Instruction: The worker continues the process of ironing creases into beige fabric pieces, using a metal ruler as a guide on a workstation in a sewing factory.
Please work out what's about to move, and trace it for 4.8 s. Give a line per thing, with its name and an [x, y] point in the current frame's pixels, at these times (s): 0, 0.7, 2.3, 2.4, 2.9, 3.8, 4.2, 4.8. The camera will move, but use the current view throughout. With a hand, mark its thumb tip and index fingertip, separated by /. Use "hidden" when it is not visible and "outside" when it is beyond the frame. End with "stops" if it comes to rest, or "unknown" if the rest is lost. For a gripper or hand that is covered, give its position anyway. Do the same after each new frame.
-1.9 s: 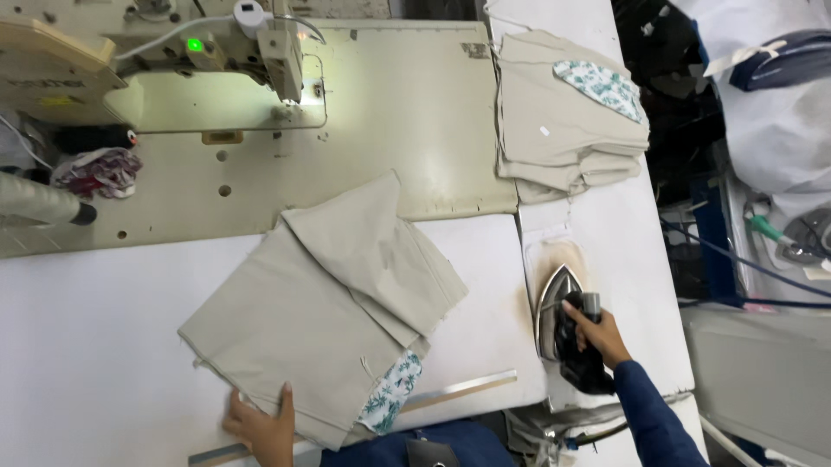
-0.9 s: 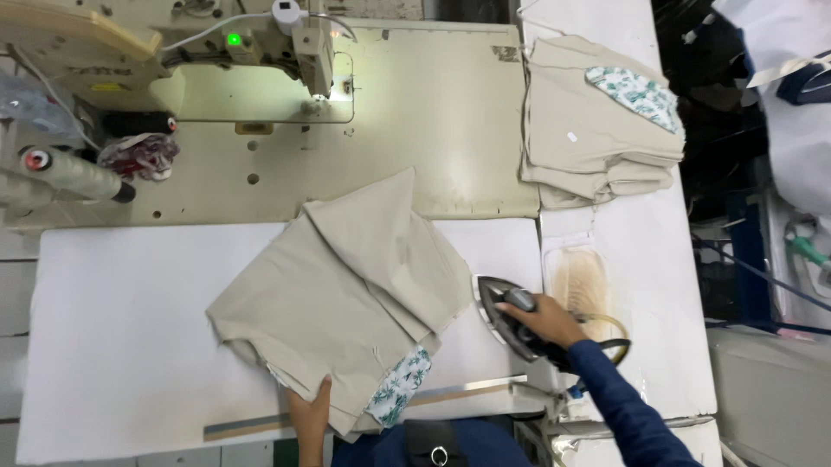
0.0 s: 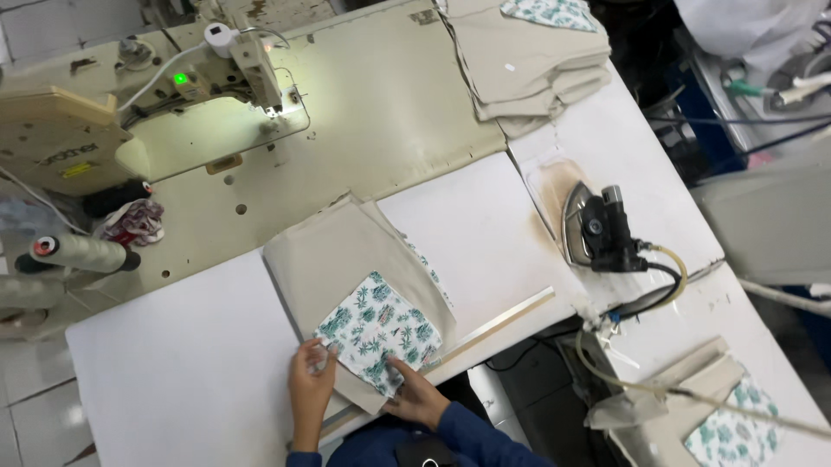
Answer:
beige shorts with floral pockets: [361, 298] [494, 399] [748, 374] stops
stack of beige shorts: [530, 54] [530, 54] [530, 54] [530, 54] [517, 63] [556, 125] [494, 246] [206, 379]
left hand: [337, 350]/[324, 341] [406, 429]/[423, 423] [441, 225]/[440, 213] [439, 225]/[438, 214] [439, 228]/[436, 219] [437, 227]/[435, 213] [366, 305]/[365, 296] [199, 465]/outside
right hand: [388, 357]/[387, 360] [553, 466]/[545, 450] [533, 291]/[532, 271] [526, 224]/[527, 208] [550, 62]/[562, 65] [595, 103]/[582, 98] [522, 219]/[515, 215] [239, 344]/[244, 306]

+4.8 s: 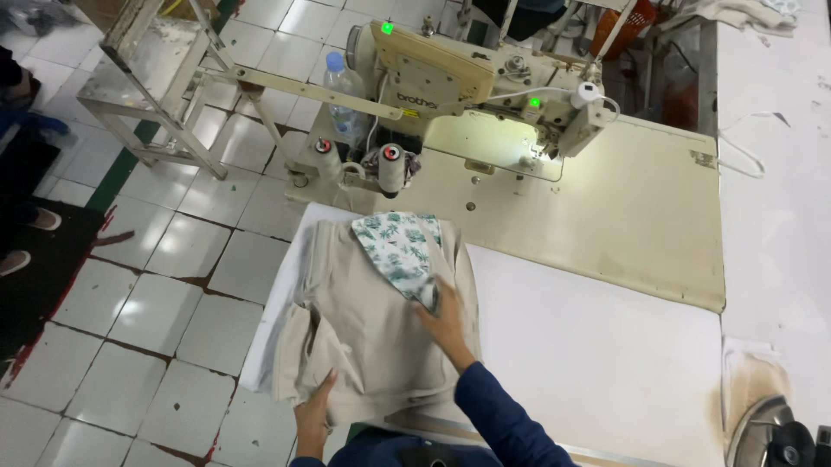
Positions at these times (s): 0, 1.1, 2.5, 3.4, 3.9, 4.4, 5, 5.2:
black steam iron: [776, 441] [776, 441] [776, 441] [776, 441] [776, 441] [776, 441] [777, 466] outside
long metal ruler: [532, 448] [532, 448] [532, 448] [608, 429] [547, 400] stops
stack of beige shorts: [377, 311] [315, 281] [304, 277] stops
beige shorts with floral pockets: hidden hidden [539, 283] [529, 322] stops
left hand: [325, 370]/[320, 383] [272, 358]/[316, 358] [359, 337]/[350, 345] [550, 411]/[540, 406] [589, 448]/[592, 431] [644, 451]/[641, 446] [642, 448]/[646, 453] [645, 449]/[647, 452]
right hand: [416, 306]/[437, 280] [315, 314]/[320, 325] [736, 403]/[727, 409] [665, 459]/[661, 446] [663, 456]/[661, 439] [652, 460]/[655, 445] [809, 431]/[789, 448] [798, 447]/outside

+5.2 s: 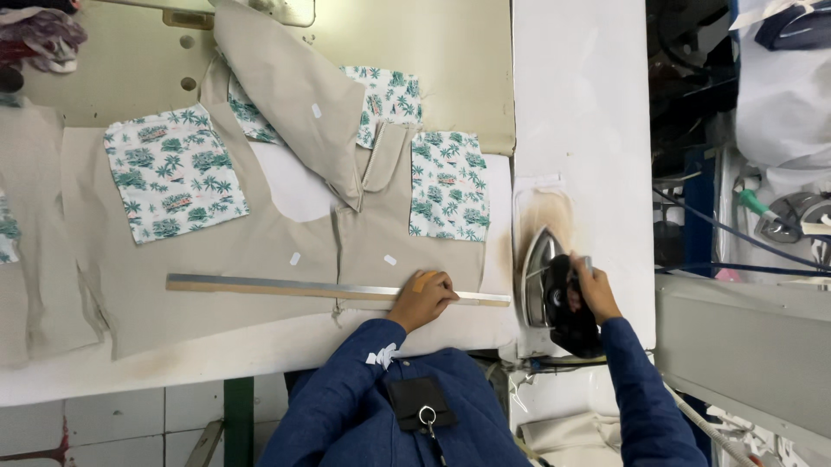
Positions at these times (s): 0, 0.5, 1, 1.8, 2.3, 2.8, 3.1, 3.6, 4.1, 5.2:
black steam iron: [556, 293] [488, 327] [407, 326] [372, 322] [318, 326] [273, 331] [248, 333] [206, 336] [158, 345] [533, 314]
long metal ruler: [338, 289] [336, 288] [354, 288] [341, 287] [335, 289] [323, 291] [311, 294] [285, 301] [276, 302] [343, 287]
left hand: [450, 297]/[452, 299] [423, 299]/[420, 297] [349, 296]/[346, 294] [307, 302]/[299, 295] [264, 312]/[251, 312] [230, 317]/[218, 318] [193, 328]/[182, 330] [131, 336]/[129, 340] [28, 380]/[11, 373] [314, 292]/[312, 289]
right hand: [571, 253]/[565, 279] [465, 332]/[480, 323] [394, 338]/[415, 327] [354, 331]/[380, 321] [299, 339]/[329, 325] [252, 352]/[285, 336] [228, 353]/[264, 338] [179, 367]/[219, 340] [113, 375]/[167, 347] [545, 278]/[540, 298]

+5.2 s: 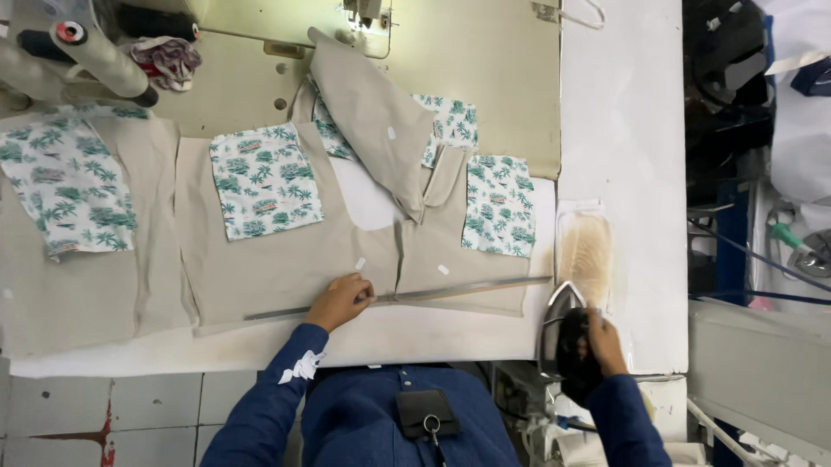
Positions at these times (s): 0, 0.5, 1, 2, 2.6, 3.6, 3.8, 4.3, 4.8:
black steam iron: [571, 337] [586, 288] [595, 285] stops
long metal ruler: [400, 298] [373, 339] [374, 345] stops
beige shorts with floral pockets: [377, 221] [377, 221] [372, 225] [377, 229] [384, 233] [396, 215] [377, 293] [369, 198] [365, 200]
left hand: [371, 301]/[369, 298] [355, 354]/[360, 332] [202, 264]/[220, 253] [187, 271]/[215, 259] [380, 344]/[367, 352] [227, 283]/[202, 260] [161, 294]/[130, 311] [254, 238]/[217, 226] [220, 264]/[194, 272]
right hand: [584, 303]/[577, 323] [600, 241]/[618, 238] [280, 197]/[274, 196] [339, 143]/[328, 123] [371, 286]/[361, 288] [587, 317]/[589, 315] [585, 275]/[593, 239] [481, 228]/[502, 211] [505, 238]/[517, 239]

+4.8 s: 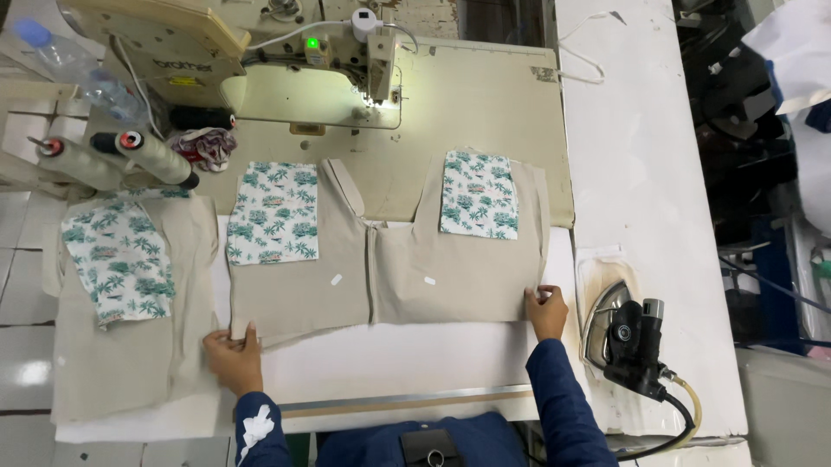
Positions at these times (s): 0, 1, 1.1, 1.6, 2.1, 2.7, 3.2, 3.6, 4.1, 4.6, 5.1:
black steam iron: [626, 340] [626, 340] [626, 340] [626, 340] [626, 340] [626, 340] [626, 340] [623, 338] [612, 408] [558, 414] [489, 409]
long metal ruler: [405, 401] [405, 401] [405, 401] [392, 410] [390, 367] [402, 358] [402, 360] [404, 362] [403, 363] [409, 364] [418, 366]
beige shorts with floral pockets: [387, 257] [386, 254] [382, 258] [389, 298] stops
left hand: [251, 325]/[228, 334] [210, 311]/[198, 312] [209, 354]/[192, 348] [374, 394]/[365, 364] [373, 370]/[354, 363] [487, 390]/[490, 376] [527, 382]/[529, 383] [524, 380]/[527, 385] [527, 381]/[528, 385] [483, 380]/[478, 378] [430, 372]/[426, 370]
right hand: [528, 289]/[541, 290] [568, 263]/[564, 264] [567, 302]/[567, 315] [459, 403]/[463, 382] [465, 368]/[465, 361] [536, 382]/[538, 373] [541, 380]/[545, 373] [632, 321]/[660, 317] [608, 399]/[624, 407] [544, 428]/[561, 422] [473, 426]/[492, 420]

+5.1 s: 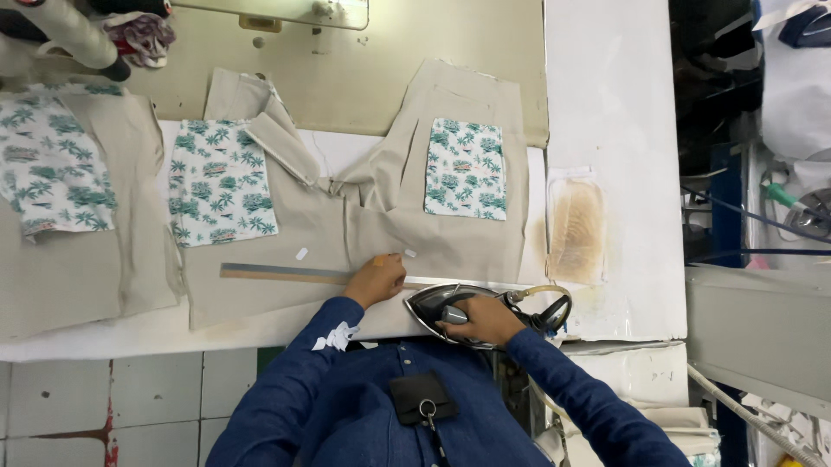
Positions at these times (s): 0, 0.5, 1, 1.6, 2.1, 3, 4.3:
black steam iron: [457, 315] [435, 315] [378, 305] [349, 307] [303, 308] [215, 316] [563, 311]
long metal ruler: [387, 279] [385, 280] [374, 279] [365, 273] [351, 273] [338, 276] [375, 275]
left hand: [400, 288]/[395, 286] [354, 288]/[350, 291] [341, 272]/[339, 271] [294, 300]/[286, 299] [245, 314]/[235, 314] [176, 319]/[169, 316] [351, 282]/[353, 282]
right hand: [442, 328]/[459, 324] [414, 326]/[430, 316] [348, 318]/[374, 309] [326, 327]/[353, 316] [282, 334]/[312, 321] [192, 347]/[231, 327] [581, 269]/[572, 298]

